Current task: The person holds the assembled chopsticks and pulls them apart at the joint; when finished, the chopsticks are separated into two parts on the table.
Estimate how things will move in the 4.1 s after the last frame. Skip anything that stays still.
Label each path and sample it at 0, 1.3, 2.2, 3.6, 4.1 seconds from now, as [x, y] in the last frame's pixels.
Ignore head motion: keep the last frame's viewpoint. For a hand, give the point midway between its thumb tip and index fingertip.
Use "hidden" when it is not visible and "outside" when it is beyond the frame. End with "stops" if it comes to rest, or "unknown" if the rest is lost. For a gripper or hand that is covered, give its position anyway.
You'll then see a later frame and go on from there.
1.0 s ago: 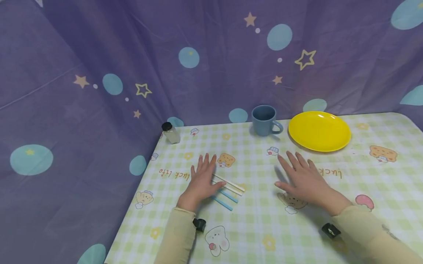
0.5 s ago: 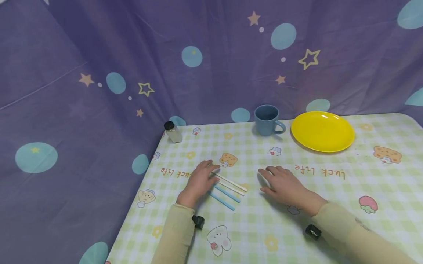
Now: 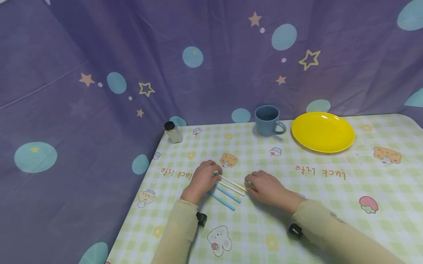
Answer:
white chopstick handle half: [236, 185] [245, 183] [262, 180] [274, 184] [277, 182]
white chopstick tip half: [221, 176] [228, 177] [241, 178] [259, 183] [262, 182]
left hand: [217, 176] [221, 177] [233, 177] [258, 185] [263, 182]
right hand: [242, 186] [248, 185] [265, 181] stops

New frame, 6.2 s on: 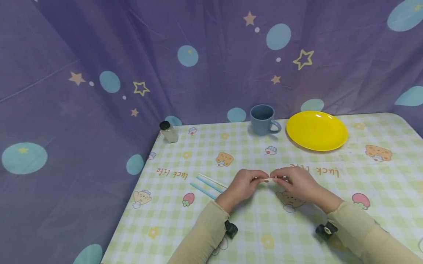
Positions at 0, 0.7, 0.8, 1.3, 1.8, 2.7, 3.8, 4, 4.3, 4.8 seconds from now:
white chopstick handle half: [276, 178] [284, 180] [285, 183] [280, 189] [277, 195] [276, 194] hidden hidden hidden [277, 195]
white chopstick tip half: [260, 180] [257, 171] [258, 170] [264, 166] [268, 168] [272, 164] [268, 164] stops
left hand: [262, 179] [256, 169] [256, 168] [258, 167] [262, 169] [265, 164] [230, 168] [225, 172] [214, 178] [210, 180]
right hand: [268, 180] [275, 180] [275, 181] [277, 189] [274, 195] [273, 194] [252, 189] [246, 190] [238, 194] [234, 194]

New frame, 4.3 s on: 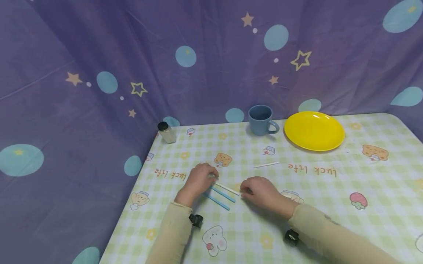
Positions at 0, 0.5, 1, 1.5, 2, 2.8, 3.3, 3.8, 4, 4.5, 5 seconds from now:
white chopstick handle half: [229, 189] [229, 189] [233, 186] [243, 182] [256, 181] [271, 179] stops
white chopstick tip half: hidden [212, 181] [215, 181] [223, 178] [236, 179] [253, 179] [259, 182] stops
left hand: [213, 179] [208, 181] [209, 181] [215, 178] [227, 179] [247, 181] [259, 183] stops
right hand: [237, 194] [233, 194] [236, 190] [246, 184] [257, 183] [269, 181] [264, 183] stops

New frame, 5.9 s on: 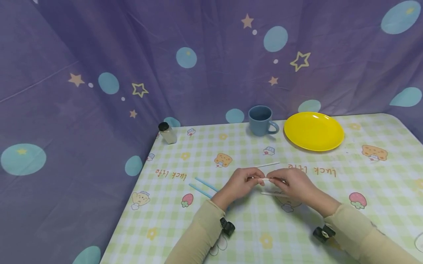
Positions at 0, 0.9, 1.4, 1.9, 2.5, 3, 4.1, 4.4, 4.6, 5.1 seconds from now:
white chopstick handle half: [274, 180] [276, 180] [284, 176] [286, 175] [277, 185] [273, 190] stops
white chopstick tip half: [258, 179] [258, 179] [251, 177] [247, 171] [255, 169] [264, 170] [266, 167] stops
left hand: [259, 180] [260, 181] [251, 176] [245, 170] [250, 170] [257, 169] stops
right hand: [264, 180] [265, 181] [274, 177] [282, 173] [276, 186] [271, 191] [271, 190] [272, 191] [272, 192] [273, 195]

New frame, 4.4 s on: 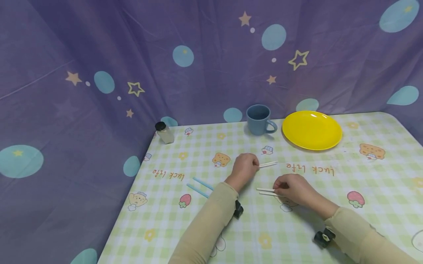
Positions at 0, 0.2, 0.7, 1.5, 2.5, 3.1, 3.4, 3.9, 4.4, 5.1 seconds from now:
blue chopstick handle half: [226, 198] [226, 198] [226, 198] [226, 198] [226, 198] [222, 196] [225, 195] [235, 188] [251, 184] [265, 185]
blue chopstick tip half: [202, 183] [202, 183] [202, 183] [202, 183] [202, 183] [206, 187] [207, 189] [215, 188] [229, 186] [246, 187]
left hand: [255, 167] [253, 165] [253, 167] [247, 165] [206, 182] [200, 186] [201, 186] [208, 187] [220, 184] [245, 187]
right hand: [270, 191] [270, 192] [271, 194] [268, 189] [231, 200] [226, 203] [229, 199] [240, 189] [254, 186] [263, 185]

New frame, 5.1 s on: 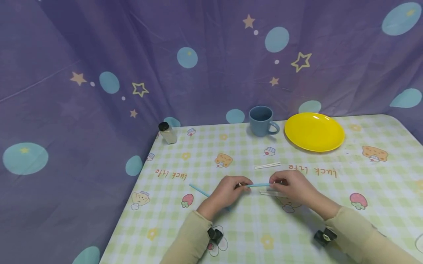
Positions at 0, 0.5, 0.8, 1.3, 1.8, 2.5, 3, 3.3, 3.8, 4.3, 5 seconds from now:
blue chopstick handle half: [267, 185] [272, 184] [273, 184] [279, 182] [285, 177] [277, 184] [272, 188] stops
blue chopstick tip half: [249, 186] [256, 185] [256, 185] [255, 184] [251, 175] [256, 168] [264, 169] [266, 169] stops
left hand: [248, 187] [258, 186] [258, 185] [255, 183] [249, 174] [248, 170] [255, 170] [257, 170] [258, 170] [259, 168] [252, 166]
right hand: [266, 186] [262, 186] [263, 185] [268, 183] [277, 178] [275, 185] [271, 187] [270, 190] stops

